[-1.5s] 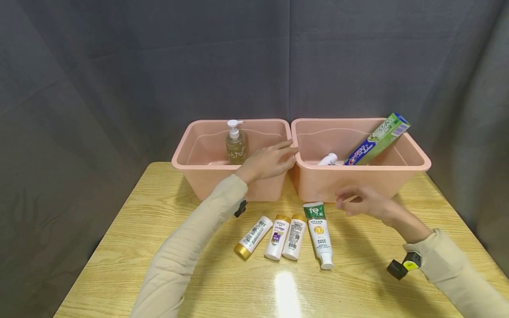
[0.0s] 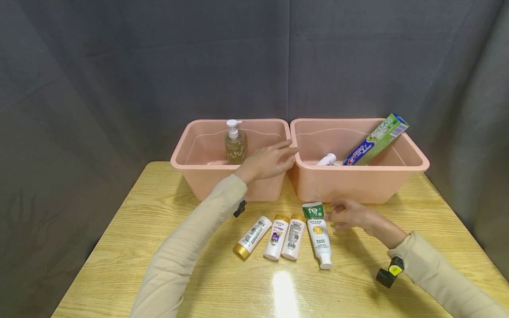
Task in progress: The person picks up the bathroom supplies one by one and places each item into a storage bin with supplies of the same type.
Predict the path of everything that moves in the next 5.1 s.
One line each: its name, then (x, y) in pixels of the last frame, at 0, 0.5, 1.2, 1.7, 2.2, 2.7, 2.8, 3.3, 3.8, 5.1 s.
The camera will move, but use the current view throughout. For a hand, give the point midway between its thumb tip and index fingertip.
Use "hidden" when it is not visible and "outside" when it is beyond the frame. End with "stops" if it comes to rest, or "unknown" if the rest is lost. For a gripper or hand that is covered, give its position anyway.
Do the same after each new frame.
right hand: (325, 209) (320, 214) (313, 215) (311, 215) (312, 214) (311, 218) (312, 218) (314, 215) stops

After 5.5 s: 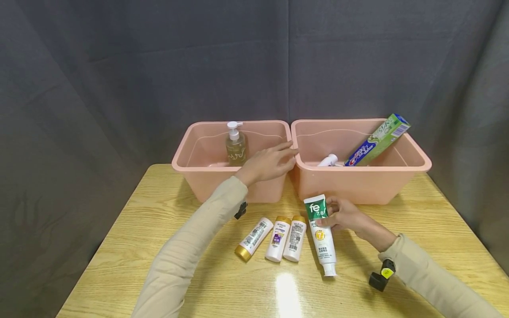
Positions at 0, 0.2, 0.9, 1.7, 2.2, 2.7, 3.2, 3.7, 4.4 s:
white and green toothpaste tube: (321, 236) (322, 234) (324, 224) (326, 216) (327, 215) (329, 213) (330, 207) (332, 199) (334, 184)
right hand: (315, 211) (316, 209) (320, 200) (324, 194) (324, 192) (327, 188) (329, 183) (332, 175) (334, 161)

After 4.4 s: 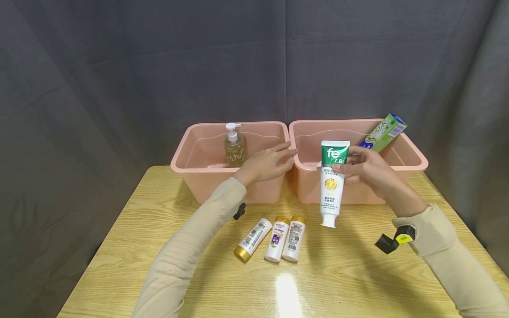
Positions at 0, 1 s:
white and green toothpaste tube: (332, 184) (335, 160)
right hand: (331, 162) (340, 142)

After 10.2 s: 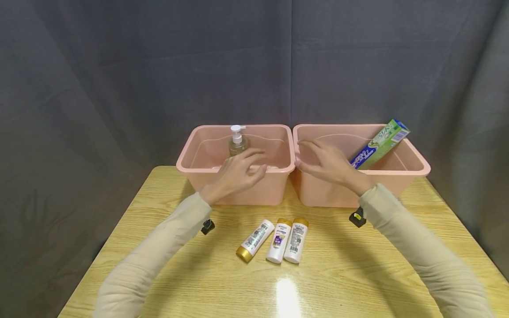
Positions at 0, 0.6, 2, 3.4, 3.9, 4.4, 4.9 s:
left hand: (267, 160) (264, 167) (255, 179) (253, 197) (254, 204) (254, 212) (255, 222)
right hand: (296, 153) (289, 157) stops

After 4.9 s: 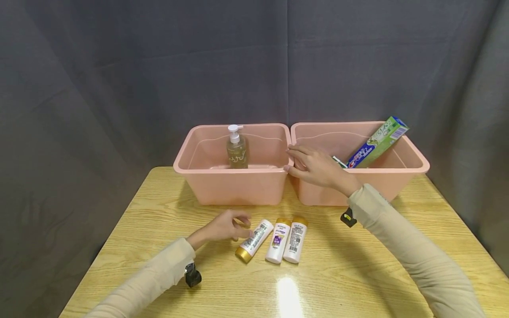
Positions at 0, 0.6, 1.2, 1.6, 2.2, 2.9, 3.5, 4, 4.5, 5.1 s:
small white bottle with gold cap: (255, 240) (255, 240) (256, 240) (256, 240) (255, 241) (255, 241) (254, 239) (255, 238) (255, 234) (255, 229)
left hand: (253, 222) (257, 230) (260, 232) (260, 232) (260, 234) (260, 233) (259, 233) (259, 231) (259, 226) (259, 221)

